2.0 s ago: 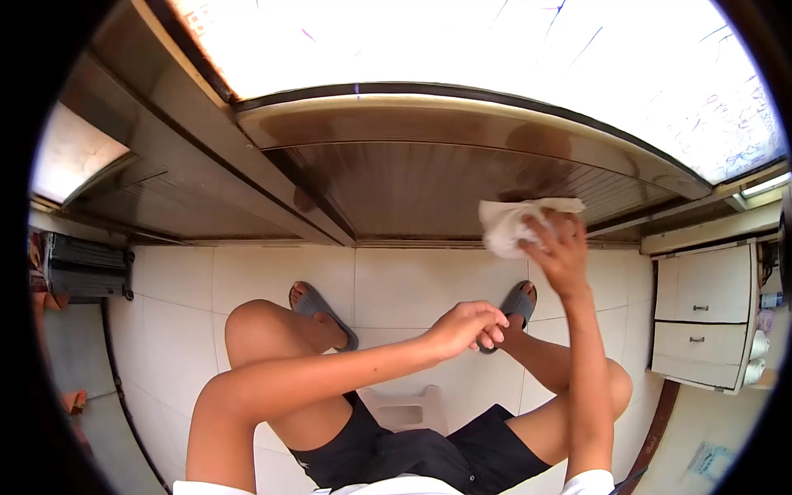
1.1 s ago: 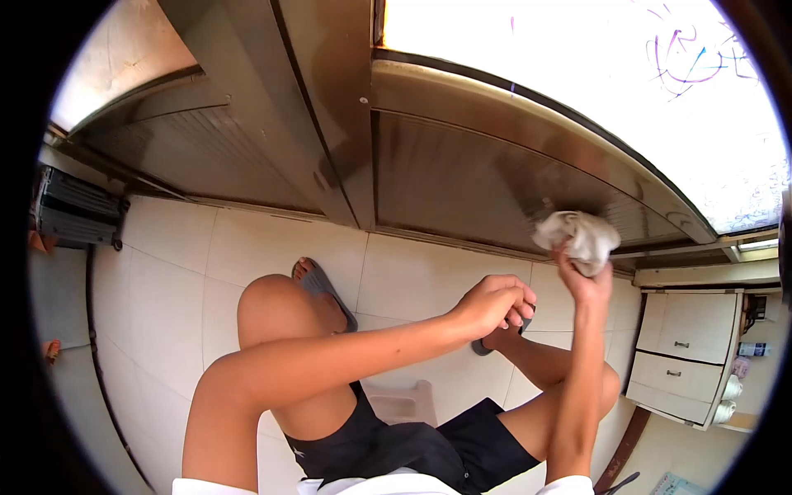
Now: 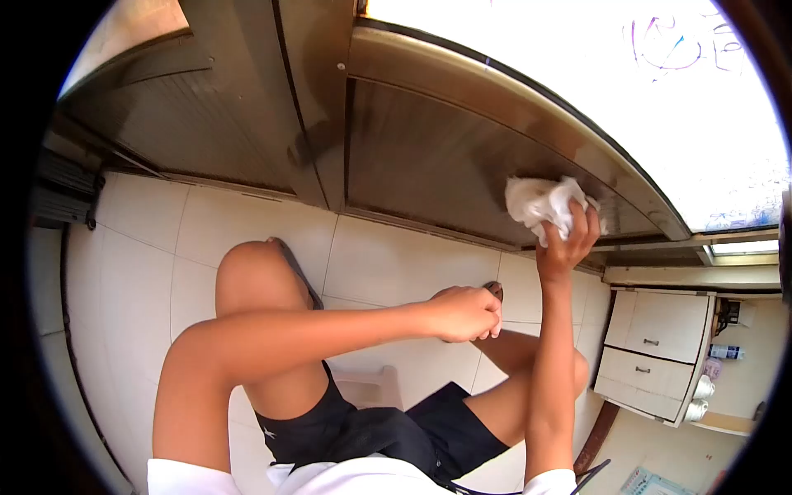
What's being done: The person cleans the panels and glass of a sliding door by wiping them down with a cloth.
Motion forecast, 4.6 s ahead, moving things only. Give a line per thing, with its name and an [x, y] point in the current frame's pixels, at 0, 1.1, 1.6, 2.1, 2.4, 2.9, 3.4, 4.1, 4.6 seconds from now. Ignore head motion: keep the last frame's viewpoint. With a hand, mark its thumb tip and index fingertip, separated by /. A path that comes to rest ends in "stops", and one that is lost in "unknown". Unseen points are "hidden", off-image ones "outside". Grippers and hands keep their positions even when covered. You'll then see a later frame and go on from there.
white cloth: [544, 204] [541, 218] [559, 230] [677, 252] [591, 218] [569, 278] [591, 261] [508, 297] [676, 360]
left hand: [496, 322]/[489, 334] [417, 328]/[418, 317] [415, 318]/[420, 305] [418, 295]/[427, 281] [403, 289]/[412, 275] [402, 241]/[396, 229] [463, 274]/[454, 243] [442, 293]/[435, 275] [204, 239]/[214, 200]
right hand: [553, 226]/[550, 214] [544, 219]/[559, 210] [561, 221]/[562, 216] [653, 253]/[646, 234] [634, 269]/[647, 248] [584, 279]/[591, 259] [582, 280]/[574, 259] [618, 293]/[622, 283] [669, 332]/[672, 317]

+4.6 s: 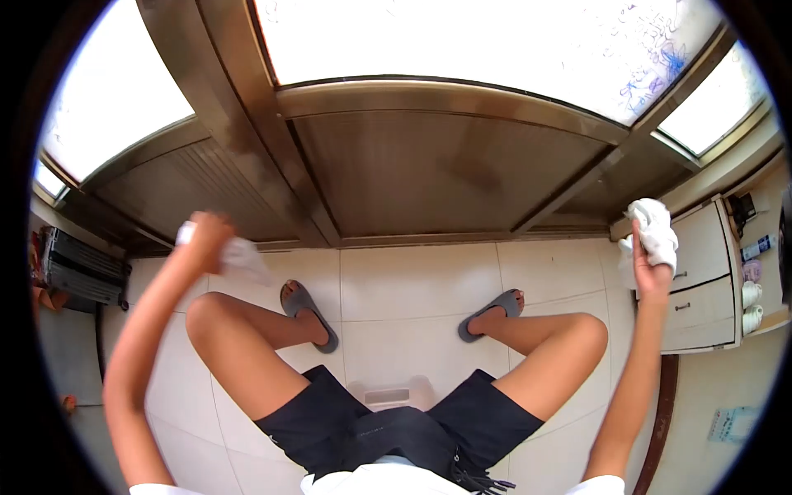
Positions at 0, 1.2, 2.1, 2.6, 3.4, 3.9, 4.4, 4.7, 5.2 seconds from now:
white cloth: [652, 235] [407, 293] [414, 268] [399, 280] [376, 193] hidden hidden hidden outside
left hand: [212, 273]/[216, 243] [354, 283]/[364, 281] [372, 278]/[380, 247] [394, 299]/[391, 264] [363, 229]/[348, 180] unknown
right hand: [657, 231]/[656, 218] [459, 334]/[440, 324] [455, 298]/[456, 247] [420, 291]/[435, 247] [426, 272]/[419, 260] unknown

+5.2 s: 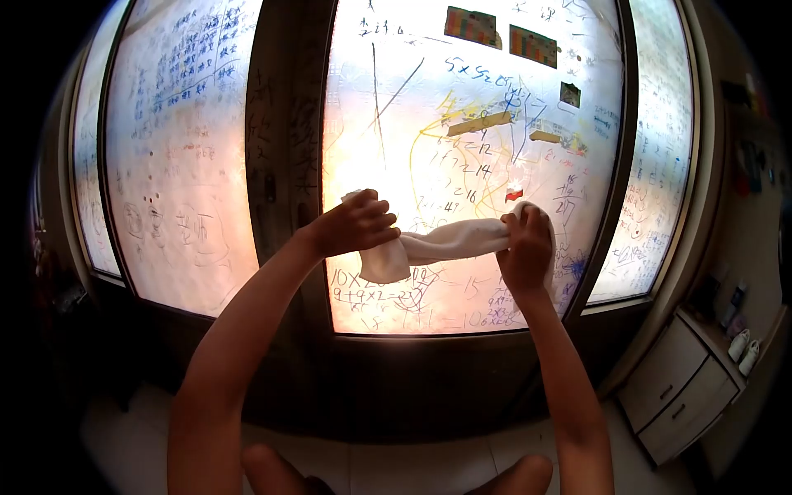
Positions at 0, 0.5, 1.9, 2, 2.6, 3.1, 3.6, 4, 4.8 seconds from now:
white cloth: [452, 241] [440, 231] [453, 327] [444, 332] [444, 340] [451, 315] [444, 336] [440, 340] [419, 348]
left hand: [384, 231]/[388, 230] [391, 219]/[390, 197] [426, 398]/[411, 322] [446, 408]/[437, 331] [398, 387]/[402, 342] [408, 313]/[431, 309] [401, 342]/[427, 329] [402, 335]/[423, 330] [402, 338]/[416, 334]
right hand: [506, 236]/[508, 218] [512, 196]/[501, 183] [452, 296]/[439, 223] [454, 301]/[431, 227] [506, 307]/[507, 290] [508, 325]/[511, 330] [489, 355]/[484, 350] [478, 368]/[489, 370] [391, 393]/[393, 376]

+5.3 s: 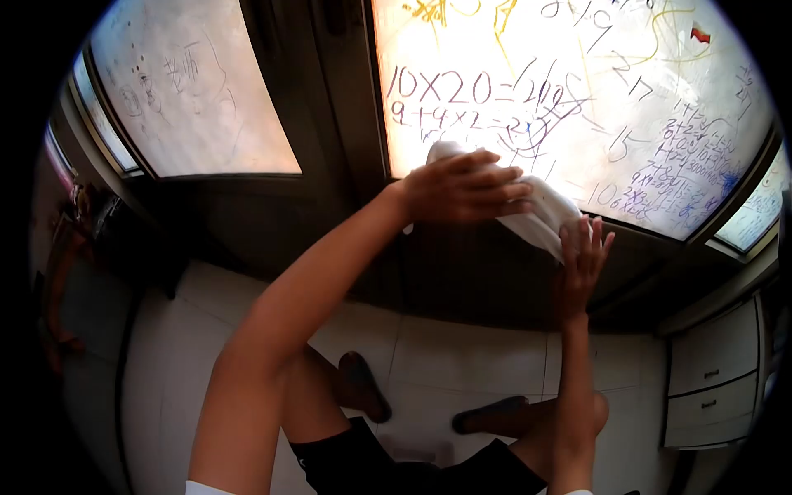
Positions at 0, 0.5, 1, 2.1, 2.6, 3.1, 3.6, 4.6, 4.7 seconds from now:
white cloth: [526, 208] [544, 210] [569, 173] hidden hidden outside [571, 152] [555, 202] [554, 203]
left hand: [500, 201]/[532, 201] [500, 201]/[532, 207] [508, 180]/[532, 184] unknown
right hand: [573, 254]/[562, 231] [587, 222]/[583, 210] [599, 176]/[605, 168] unknown

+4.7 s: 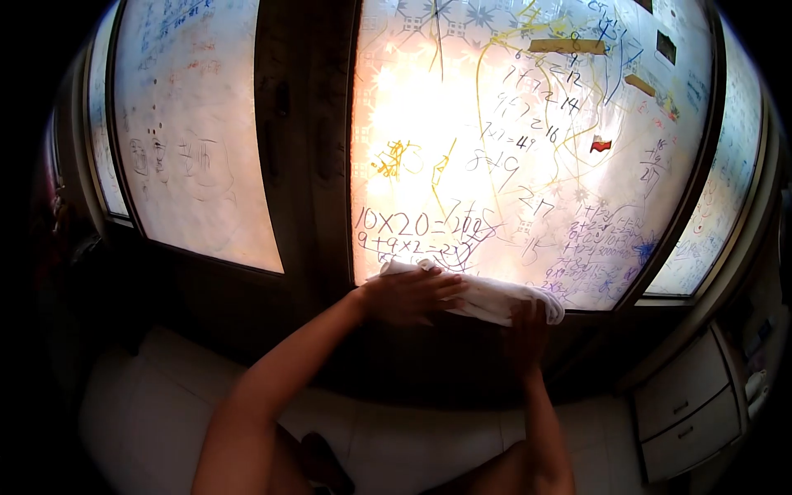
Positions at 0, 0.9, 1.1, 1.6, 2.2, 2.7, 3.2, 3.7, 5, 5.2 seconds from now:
white cloth: [480, 297] [565, 126] [579, 75] outside [612, 16] [610, 132] [557, 283] [552, 299] [684, 120] [677, 159]
left hand: [433, 315]/[464, 299] [516, 115]/[566, 117] [538, 67]/[584, 63] outside [605, 9]/outside [580, 122]/[621, 124] [523, 291]/[548, 283] [523, 303]/[545, 297] [672, 129]/[686, 119] [662, 168]/[671, 160]
right hand: [506, 322]/[515, 303] [612, 161]/[633, 131] [631, 109]/[648, 74] [655, 29]/[666, 10] [668, 56]/[671, 30] [651, 169]/[668, 142] [588, 295]/[600, 272] [580, 308]/[588, 288] [692, 124]/[697, 110] [690, 158]/[699, 143]

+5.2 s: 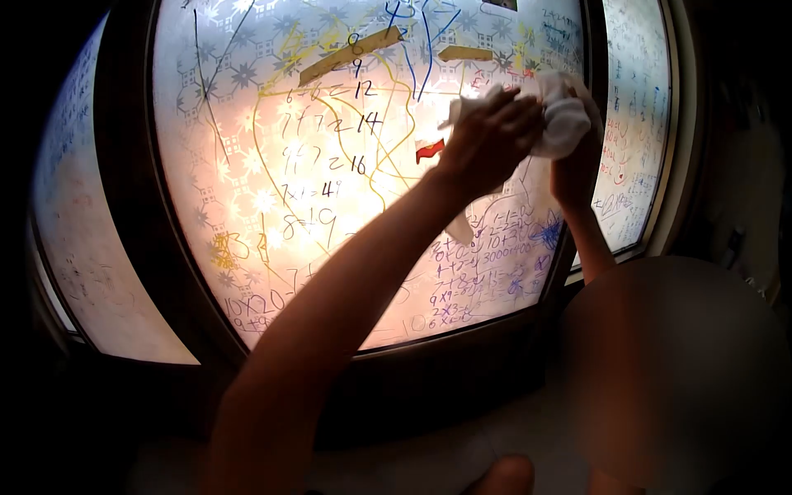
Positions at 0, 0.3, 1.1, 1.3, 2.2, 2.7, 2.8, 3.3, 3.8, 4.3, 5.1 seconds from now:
white cloth: [544, 121] [531, 240] [539, 143] outside [286, 35] [430, 31] [456, 46] [503, 175] [468, 318] [407, 361] [330, 381]
left hand: [528, 140]/[537, 125] [506, 255]/[524, 236] [515, 155]/[533, 144] outside [211, 114]/[228, 57] [352, 60]/[398, 20] [396, 63]/[444, 27] [461, 180]/[498, 160] [429, 330]/[458, 321] [369, 372]/[389, 366] [307, 395]/[312, 385]
right hand: [561, 113]/[571, 90] [545, 233]/[569, 210] [559, 136]/[579, 104] [521, 10]/outside [354, 42]/outside [497, 64]/[495, 17] [524, 85]/[529, 41] [544, 205]/[554, 171] [507, 322]/[516, 299] [457, 362]/[462, 340] [358, 394]/[364, 361]

